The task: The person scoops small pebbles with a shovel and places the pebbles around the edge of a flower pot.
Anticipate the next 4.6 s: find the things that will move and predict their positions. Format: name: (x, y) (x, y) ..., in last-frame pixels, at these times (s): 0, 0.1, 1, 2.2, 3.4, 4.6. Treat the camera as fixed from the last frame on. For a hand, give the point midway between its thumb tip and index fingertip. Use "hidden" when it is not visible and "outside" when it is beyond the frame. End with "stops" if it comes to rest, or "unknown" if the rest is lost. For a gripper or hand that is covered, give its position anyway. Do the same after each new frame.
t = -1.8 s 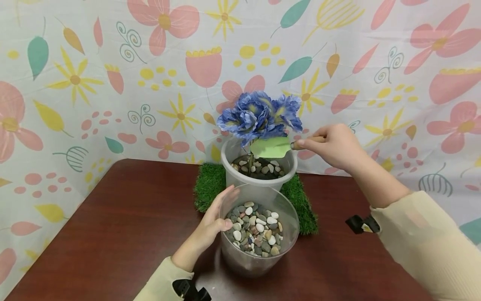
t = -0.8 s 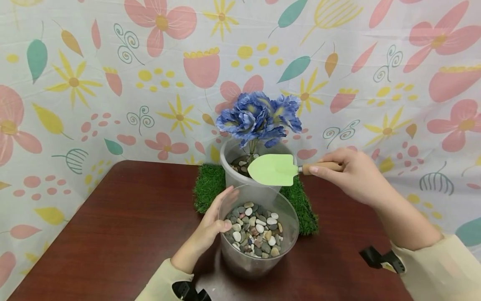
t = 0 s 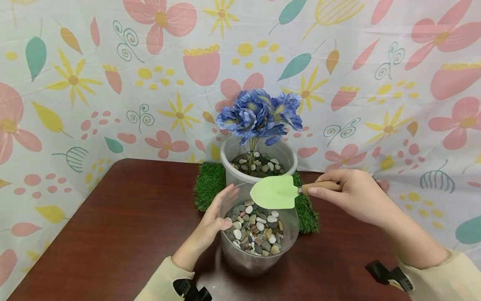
green shovel with wooden handle: (283, 192) (283, 194) (279, 207) (269, 206) (262, 220) (261, 230)
right hand: (317, 190) (317, 192) (307, 208) (290, 206) (284, 221) (287, 228)

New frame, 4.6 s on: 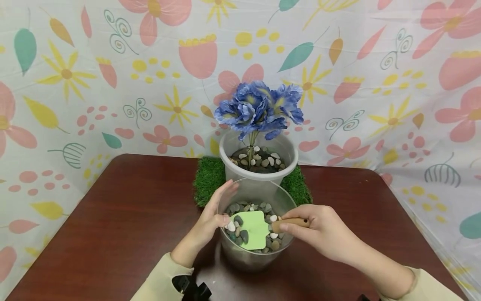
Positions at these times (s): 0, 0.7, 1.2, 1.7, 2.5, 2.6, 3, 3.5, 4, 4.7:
green shovel with wooden handle: (260, 229) (267, 225) (271, 222) (272, 219) (270, 207) (270, 206) (268, 199) (268, 191) (271, 187) (273, 185)
scoop of gray and tan pebbles: (240, 228) (246, 225) (252, 221) (253, 214) (251, 201) (251, 199) (249, 194) (250, 186) (253, 180) (256, 178)
right hand: (287, 226) (299, 222) (308, 219) (312, 219) (309, 209) (308, 208) (306, 203) (304, 197) (307, 191) (309, 190)

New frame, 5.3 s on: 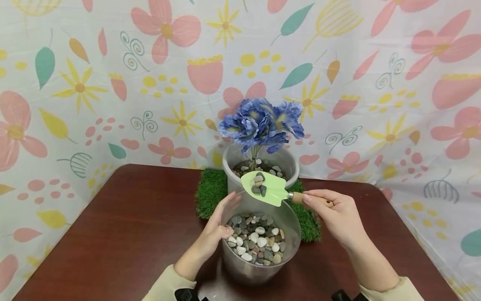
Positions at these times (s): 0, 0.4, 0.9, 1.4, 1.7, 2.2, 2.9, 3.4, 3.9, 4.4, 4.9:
green shovel with wooden handle: (275, 191) (275, 185) (281, 175) (290, 167) (291, 163) (290, 158) (290, 151) (286, 147) (283, 147) (281, 148) (284, 145)
scoop of gray and tan pebbles: (259, 185) (259, 179) (266, 169) (276, 161) (278, 158) (276, 154) (275, 151) hidden hidden hidden hidden
right hand: (311, 196) (311, 190) (318, 180) (326, 172) (327, 168) (324, 160) (318, 148) (311, 142) stops

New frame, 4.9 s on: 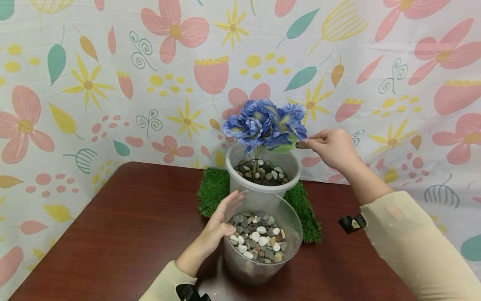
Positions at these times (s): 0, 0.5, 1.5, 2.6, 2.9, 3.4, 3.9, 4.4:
green shovel with wooden handle: (287, 146) (291, 150) (297, 170) (273, 208) (268, 210) (265, 213) (263, 227) (265, 235)
right hand: (314, 141) (320, 150) (334, 172) (303, 206) (293, 210) (289, 217) (289, 227) (294, 231)

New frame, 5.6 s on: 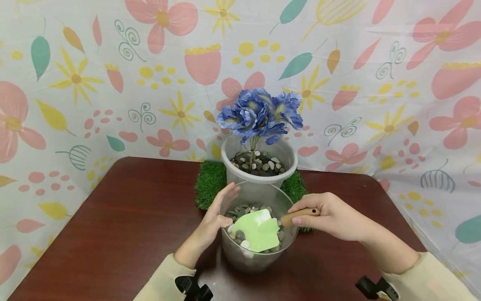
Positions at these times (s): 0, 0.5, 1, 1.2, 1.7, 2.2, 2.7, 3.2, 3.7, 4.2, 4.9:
green shovel with wooden handle: (265, 229) (263, 233) (268, 231) (269, 231) (270, 229) (271, 224) (272, 221) (275, 211) (276, 201) (275, 191) (275, 180)
scoop of white and gray pebbles: (241, 238) (242, 241) (245, 236) (245, 234) (246, 231) (247, 225) (248, 221) (251, 210) (253, 198) (254, 186) (254, 174)
right hand: (301, 218) (299, 225) (307, 222) (308, 221) (309, 221) (311, 218) (311, 216) (314, 207) (315, 200) (314, 193) (311, 185)

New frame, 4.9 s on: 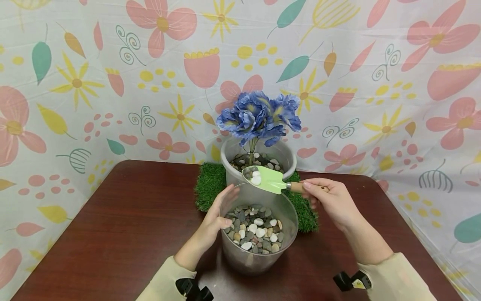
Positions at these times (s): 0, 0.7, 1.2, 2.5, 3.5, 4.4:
green shovel with wooden handle: (274, 181) (271, 175) (271, 174) (273, 174) (277, 182) (302, 190)
right hand: (310, 185) (307, 179) (307, 177) (308, 184) (306, 203) (310, 222)

